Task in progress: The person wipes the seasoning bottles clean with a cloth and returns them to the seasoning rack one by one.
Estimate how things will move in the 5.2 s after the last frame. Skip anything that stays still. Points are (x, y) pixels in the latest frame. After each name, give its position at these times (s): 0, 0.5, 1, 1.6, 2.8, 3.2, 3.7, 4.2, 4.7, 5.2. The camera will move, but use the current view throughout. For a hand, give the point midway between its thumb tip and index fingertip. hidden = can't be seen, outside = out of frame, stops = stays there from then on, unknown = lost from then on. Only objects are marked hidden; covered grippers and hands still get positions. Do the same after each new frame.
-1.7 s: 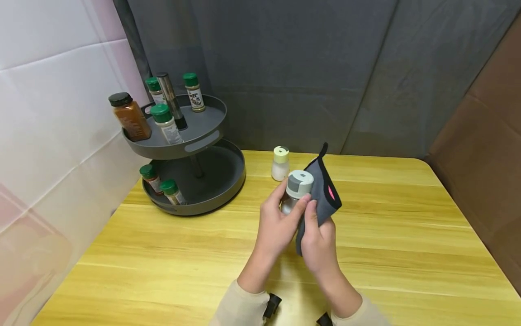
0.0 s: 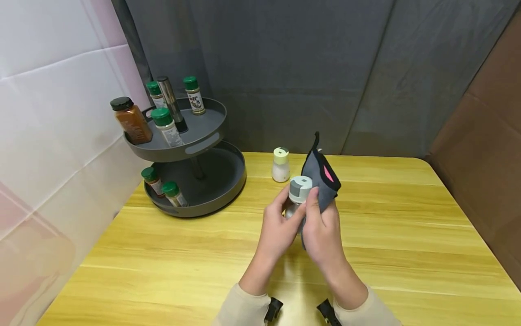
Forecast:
grey cloth with black trim: (321, 181) (318, 195) (315, 193) (315, 190) (319, 182) (322, 180) (312, 201) (320, 183) (314, 198) (322, 184)
left hand: (293, 190) (291, 188) (289, 187) (288, 185) (291, 184) (295, 186) (283, 181) (285, 186) (281, 185) (289, 187)
right hand: (299, 182) (296, 187) (291, 191) (291, 189) (296, 182) (304, 176) (292, 196) (302, 179) (289, 197) (297, 186)

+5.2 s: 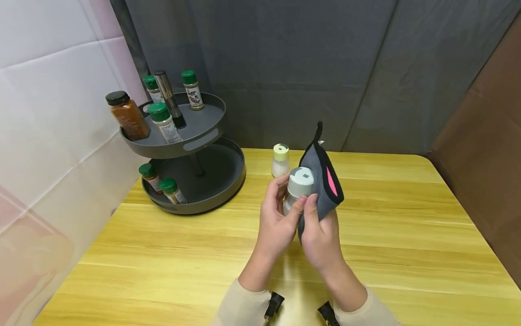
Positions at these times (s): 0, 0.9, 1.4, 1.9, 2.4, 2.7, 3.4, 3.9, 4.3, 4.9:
grey cloth with black trim: (323, 182) (318, 190) (312, 199) (321, 184) (321, 179) (320, 200) (316, 201) (316, 189) (318, 179) (320, 179)
right hand: (298, 184) (298, 184) (291, 190) (295, 186) (300, 179) (294, 196) (291, 192) (288, 189) (296, 177) (299, 176)

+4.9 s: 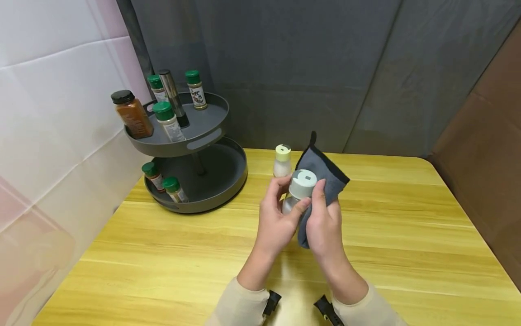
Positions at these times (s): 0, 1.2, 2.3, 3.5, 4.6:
grey cloth with black trim: (322, 179) (316, 192) (314, 197) (324, 184) (324, 181)
right hand: (302, 176) (296, 185) (292, 195) (305, 186) (305, 183)

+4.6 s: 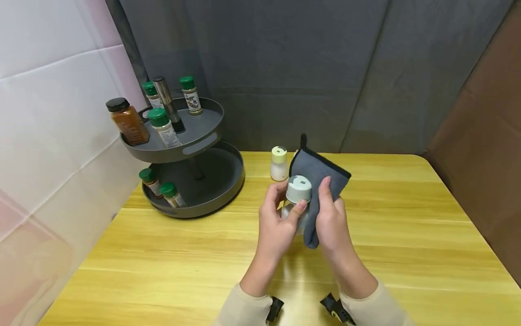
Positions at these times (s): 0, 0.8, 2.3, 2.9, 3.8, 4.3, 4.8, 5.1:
glass shaker with pale blue-grey cap: (296, 200) (296, 197) (293, 199) (290, 200) (293, 199) (286, 196) (293, 199) (298, 195)
grey cloth with black trim: (318, 181) (319, 181) (315, 190) (313, 191) (315, 183) (312, 203) (317, 201) (322, 185)
left hand: (288, 191) (290, 189) (284, 192) (282, 192) (286, 192) (275, 186) (283, 188) (288, 185)
right hand: (300, 184) (299, 181) (294, 187) (292, 187) (294, 183) (293, 193) (298, 191) (304, 179)

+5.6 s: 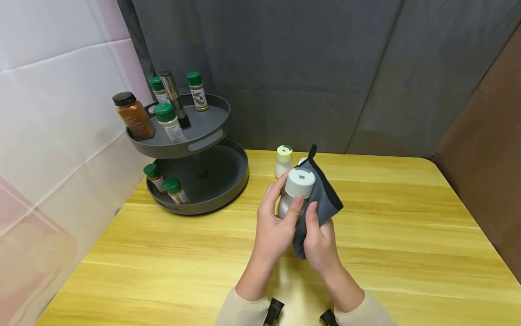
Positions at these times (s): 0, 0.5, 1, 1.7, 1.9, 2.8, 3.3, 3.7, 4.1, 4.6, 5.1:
grey cloth with black trim: (322, 196) (325, 184) (321, 196) (318, 198) (324, 184) (324, 192) (328, 183) (318, 201) (331, 186) (330, 193) (330, 198)
right hand: (297, 192) (306, 179) (298, 190) (295, 191) (300, 182) (298, 191) (305, 182) (297, 195) (308, 184) (309, 188) (307, 192)

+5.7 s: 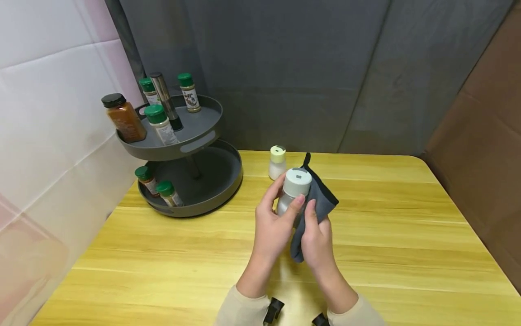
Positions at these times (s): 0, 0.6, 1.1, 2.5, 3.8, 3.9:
grey cloth with black trim: (317, 198) (321, 194) (318, 180) (313, 197) (311, 198) (316, 189)
right hand: (295, 194) (299, 189) (296, 181) (291, 193) (290, 191) (295, 184)

